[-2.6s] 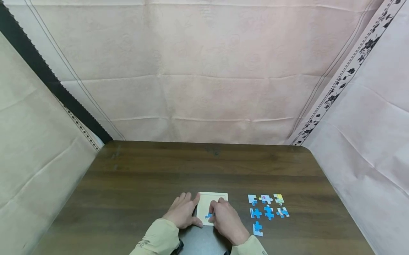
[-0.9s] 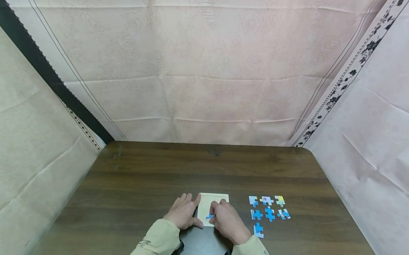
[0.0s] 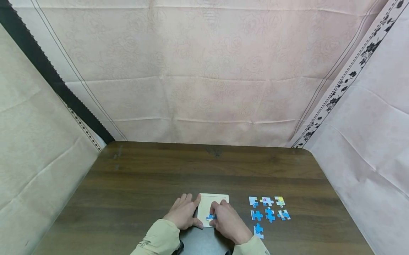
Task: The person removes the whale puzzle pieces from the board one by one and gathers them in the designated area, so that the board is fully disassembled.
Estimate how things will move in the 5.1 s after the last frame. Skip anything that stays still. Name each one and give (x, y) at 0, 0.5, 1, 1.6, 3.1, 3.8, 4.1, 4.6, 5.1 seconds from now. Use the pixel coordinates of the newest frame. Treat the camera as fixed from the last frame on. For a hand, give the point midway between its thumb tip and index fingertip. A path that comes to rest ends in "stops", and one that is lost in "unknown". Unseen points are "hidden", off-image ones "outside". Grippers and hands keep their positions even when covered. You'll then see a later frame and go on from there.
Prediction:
blue and white edge puzzle piece: (212, 217) (212, 217) (213, 217) (213, 218) (231, 214) (272, 218) (276, 226) (274, 229) (274, 231)
right hand: (209, 220) (209, 219) (209, 218) (211, 219) (231, 212) (272, 217) (275, 225) (274, 228) (275, 230)

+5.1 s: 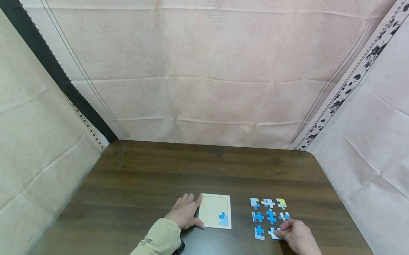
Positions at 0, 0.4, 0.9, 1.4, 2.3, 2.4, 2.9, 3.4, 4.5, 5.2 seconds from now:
right hand: (276, 231) (276, 232) (276, 232) (276, 232) (247, 217) (241, 216) (222, 215) (221, 218) stops

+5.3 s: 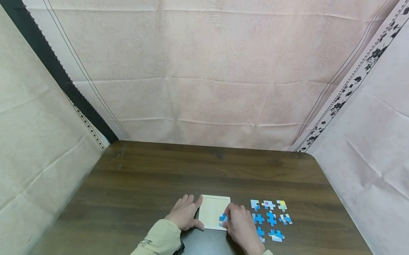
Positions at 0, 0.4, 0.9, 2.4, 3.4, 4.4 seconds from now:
blue corner puzzle piece: (223, 220) (224, 220) (226, 218) (292, 236) (291, 236) hidden
right hand: (222, 221) (222, 220) (225, 216) (290, 232) (291, 235) unknown

